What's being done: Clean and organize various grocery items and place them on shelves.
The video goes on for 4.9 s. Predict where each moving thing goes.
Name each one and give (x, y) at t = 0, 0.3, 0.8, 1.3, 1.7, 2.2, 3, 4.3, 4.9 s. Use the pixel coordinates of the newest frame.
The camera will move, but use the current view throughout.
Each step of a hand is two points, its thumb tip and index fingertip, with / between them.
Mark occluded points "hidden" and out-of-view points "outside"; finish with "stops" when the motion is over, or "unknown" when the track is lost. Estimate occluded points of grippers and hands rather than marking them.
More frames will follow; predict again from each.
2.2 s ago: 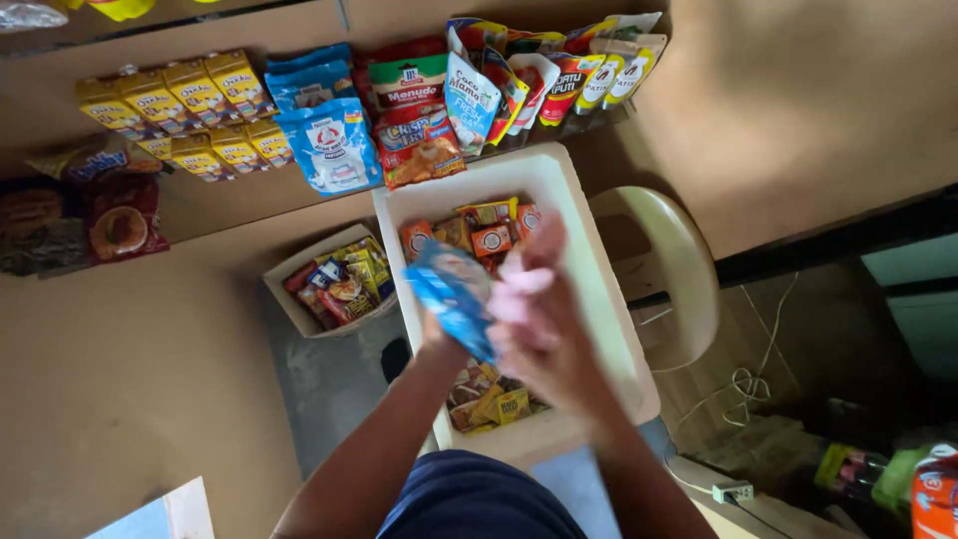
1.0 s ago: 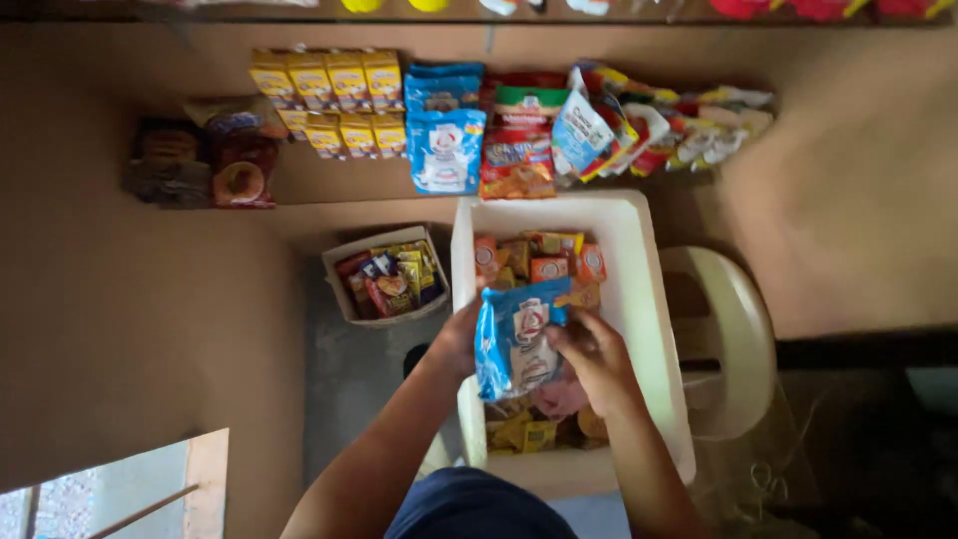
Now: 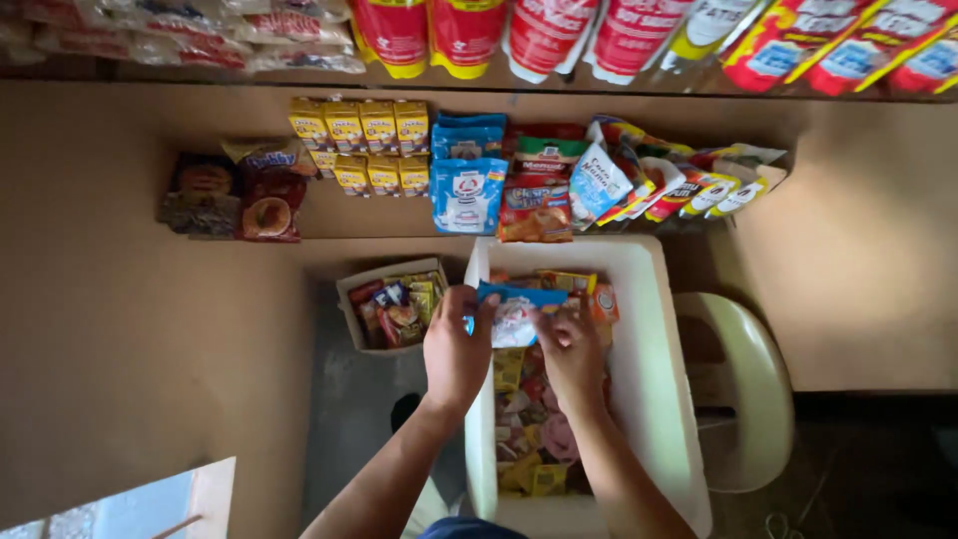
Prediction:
blue Bear Brand milk pouch: (513, 314) (496, 267) (475, 184) (465, 149) (517, 145) (543, 170) stops
pink cleaning cloth: (558, 436) (558, 436) (558, 436) (558, 436) (558, 436) (558, 436) (558, 436) (555, 416) (583, 366)
left hand: (493, 297)/(474, 297) (476, 257)/(463, 251) (452, 164)/(443, 158) (448, 167)/(431, 135) (489, 163)/(481, 142) (525, 174)/(512, 163) (523, 169)/(513, 157) (514, 368)/(519, 341) (569, 342)/(568, 326)
right hand: (534, 313)/(546, 324) (523, 271)/(537, 261) (513, 178)/(532, 182) (522, 121)/(538, 108) (572, 129)/(581, 114) (583, 162)/(592, 162) (551, 199)/(573, 179) (553, 410)/(562, 400) (598, 357)/(607, 353)

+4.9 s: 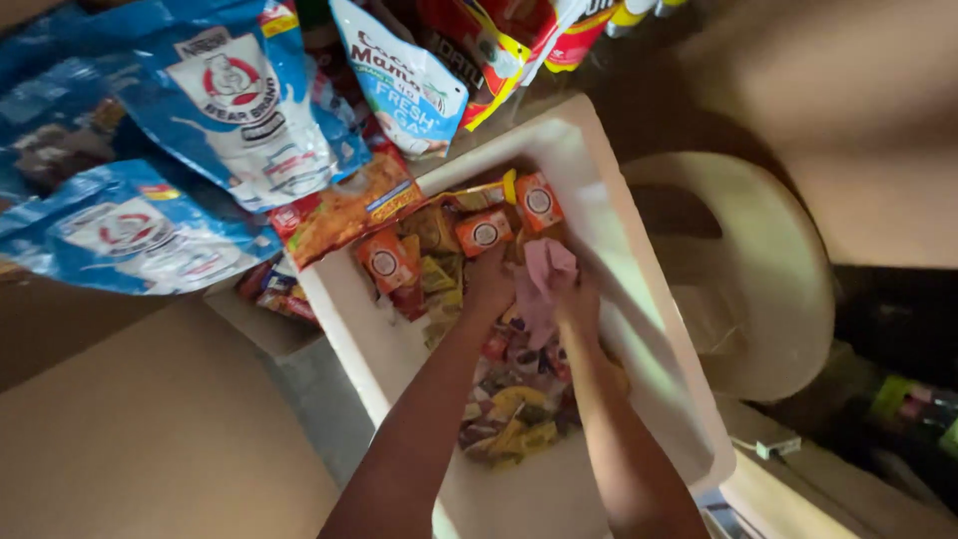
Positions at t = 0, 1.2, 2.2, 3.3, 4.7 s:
pink cleaning cloth: (545, 281) (367, 524) outside outside outside
yellow Lucky Me noodle cup: hidden (398, 365) (328, 380) (281, 491) outside
left hand: (515, 264)/(508, 240) (466, 437)/(413, 332) (324, 419)/(309, 363) outside/(241, 455) outside
right hand: (558, 268)/(571, 252) (431, 441)/(461, 367) outside/(344, 513) outside/(388, 426) (429, 428)/(424, 393)

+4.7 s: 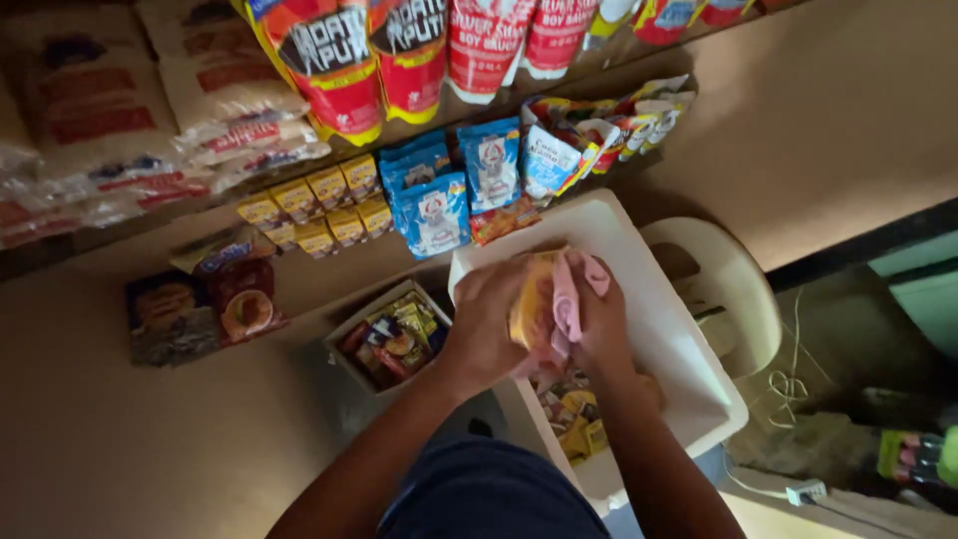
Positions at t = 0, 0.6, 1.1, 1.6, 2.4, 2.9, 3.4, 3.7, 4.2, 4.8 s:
pink cleaning cloth: (575, 299) (556, 300) (399, 318) (362, 309) (487, 304) (655, 371) (651, 380) (649, 385) (646, 392) (631, 323)
yellow Lucky Me noodle cup: (534, 304) (492, 289) (360, 287) (317, 276) (319, 265) stops
yellow Lucky Me noodle cup: (650, 394) (650, 394) (650, 394) (650, 394) (650, 394) (644, 378) (639, 366) (641, 372) (641, 371) (583, 307)
left hand: (545, 339)/(535, 263) (486, 336)/(453, 269) (370, 315)/(316, 284) (327, 291)/(298, 262) (454, 310)/(452, 290) (591, 356)/(592, 337) (646, 376)/(646, 364) (648, 399)/(647, 371) (656, 400)/(632, 359) (590, 341)/(569, 292)
right hand: (576, 269)/(562, 275) (557, 282)/(555, 276) (393, 306)/(390, 294) (359, 299)/(349, 289) (501, 299)/(504, 286) (665, 360)/(667, 353) (650, 352)/(650, 350) (651, 353)/(652, 353) (662, 373)/(667, 378) (633, 297)/(632, 289)

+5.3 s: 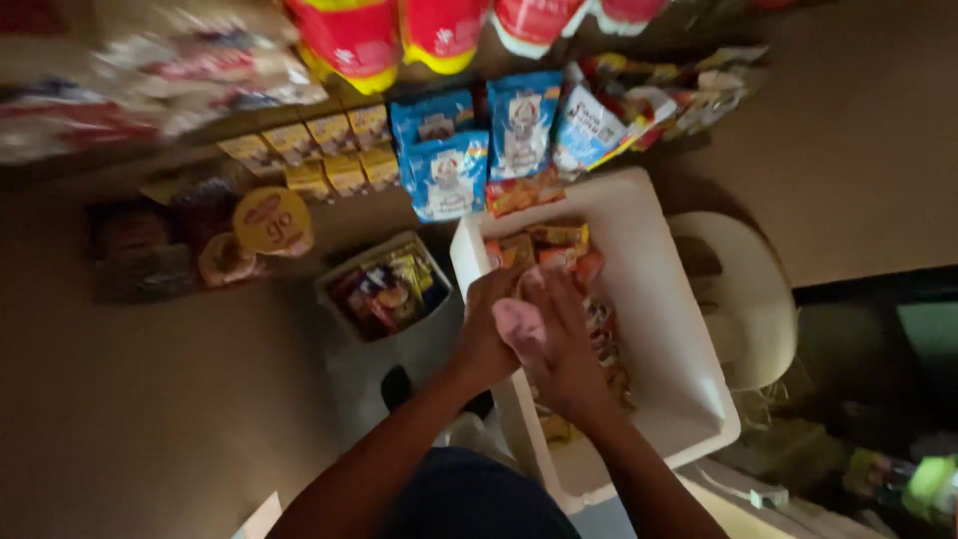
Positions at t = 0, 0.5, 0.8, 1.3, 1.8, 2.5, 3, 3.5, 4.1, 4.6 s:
pink cleaning cloth: (521, 325) (576, 307) (527, 323) (564, 272) (578, 287) (518, 330) (417, 290) (328, 235) (345, 224) (491, 269)
yellow Lucky Me noodle cup: (516, 292) (470, 280) (491, 283) (498, 318) (511, 305) (481, 296) (376, 243) (273, 212) (273, 203) (280, 210)
left hand: (550, 339)/(534, 276) (491, 281)/(446, 232) (479, 283)/(504, 273) (524, 367)/(483, 252) (515, 358)/(485, 263) (485, 312)/(454, 275) (335, 264)/(330, 242) (246, 221)/(257, 209) (240, 214)/(249, 205) (421, 244)/(419, 231)
right hand: (519, 334)/(534, 282) (556, 314)/(563, 270) (510, 338)/(522, 305) (571, 274)/(555, 232) (562, 299)/(569, 257) (525, 304)/(524, 282) (412, 265)/(405, 254) (302, 205)/(301, 195) (325, 198)/(321, 185) (497, 245)/(488, 228)

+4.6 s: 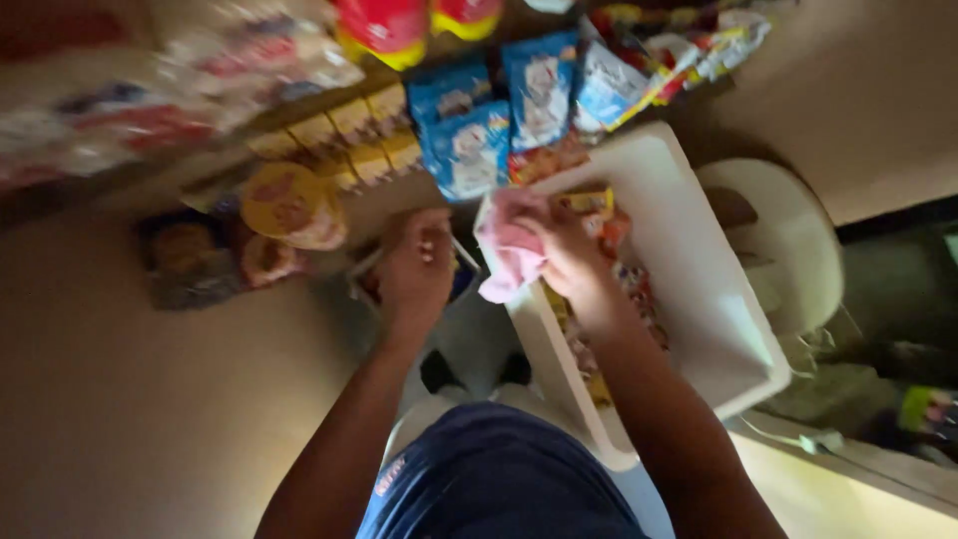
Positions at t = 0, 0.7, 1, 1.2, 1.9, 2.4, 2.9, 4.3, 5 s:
pink cleaning cloth: (512, 243) (603, 270) (565, 226) (548, 228) (627, 260) (619, 240) (611, 241) (556, 247) (412, 218)
yellow Lucky Me noodle cup: (544, 220) (544, 220) (544, 220) (540, 222) (601, 225) (602, 263) (597, 286) (474, 258) (323, 195)
left hand: (442, 226)/(438, 213) (553, 281)/(548, 262) (558, 265)/(543, 245) (550, 255)/(540, 241) (598, 278)/(574, 208) (597, 293)/(593, 226) (590, 313)/(587, 232) (505, 298)/(436, 207) (350, 244)/(277, 192)
right hand: (516, 218)/(505, 202) (605, 258)/(602, 248) (561, 230)/(566, 221) (549, 234)/(556, 223) (619, 259)/(621, 244) (628, 231)/(632, 186) (628, 226)/(608, 221) (553, 243)/(548, 233) (429, 216)/(386, 162)

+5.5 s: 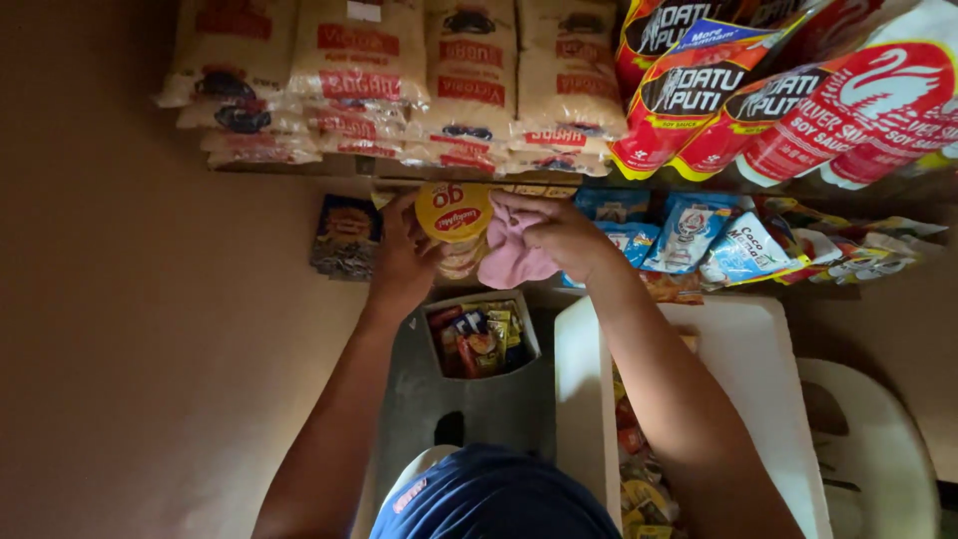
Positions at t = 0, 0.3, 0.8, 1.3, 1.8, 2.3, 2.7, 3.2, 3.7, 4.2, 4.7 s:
pink cleaning cloth: (515, 247) (526, 236) (560, 251) (620, 321) (699, 428) (676, 404) (663, 377) (663, 381) (673, 413) (734, 426) (715, 416)
yellow Lucky Me noodle cup: (670, 342) (670, 342) (670, 342) (670, 342) (670, 342) (670, 342) (658, 344) (659, 347) (681, 366) hidden hidden
left hand: (448, 248)/(419, 195) (450, 239)/(424, 184) (451, 243)/(418, 186) (572, 321)/(569, 298) (646, 389)/(651, 372) (665, 366)/(670, 348) (646, 351)/(641, 344) (653, 364)/(647, 338) (674, 393)/(665, 339) (694, 449)/(716, 383) (649, 438)/(670, 374)
right hand: (527, 242)/(497, 198) (530, 234)/(500, 195) (568, 247)/(546, 204) (632, 325)/(623, 279) (715, 431)/(717, 396) (691, 394)/(687, 390) (668, 362)/(675, 343) (674, 376)/(679, 357) (693, 415)/(700, 389) (682, 416)/(732, 377) (637, 414)/(659, 372)

